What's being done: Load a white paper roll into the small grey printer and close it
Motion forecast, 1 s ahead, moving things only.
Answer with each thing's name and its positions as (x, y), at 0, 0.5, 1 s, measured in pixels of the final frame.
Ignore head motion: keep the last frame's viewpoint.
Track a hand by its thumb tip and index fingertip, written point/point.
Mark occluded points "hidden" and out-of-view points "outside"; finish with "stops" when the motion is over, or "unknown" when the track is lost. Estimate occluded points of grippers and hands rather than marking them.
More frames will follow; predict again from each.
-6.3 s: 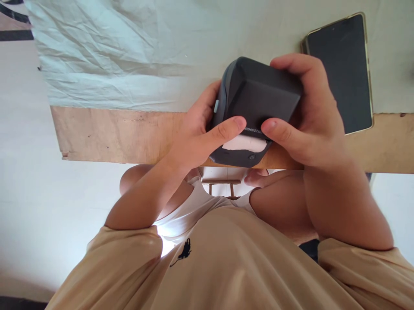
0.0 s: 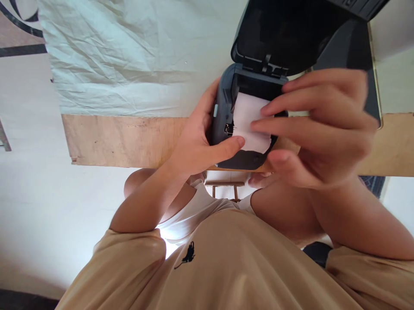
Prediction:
white paper roll: (251, 121) (250, 142) (246, 146)
left hand: (247, 136)/(241, 81) (241, 145)/(224, 73) (246, 120)/(236, 74)
right hand: (272, 155)/(261, 121) (304, 117)/(307, 64) (263, 134)/(277, 64)

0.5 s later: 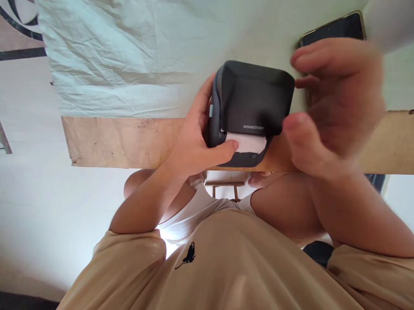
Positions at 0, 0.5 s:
left hand: (238, 145)/(220, 74) (241, 120)/(232, 75)
right hand: (298, 117)/(300, 64) (260, 134)/(272, 65)

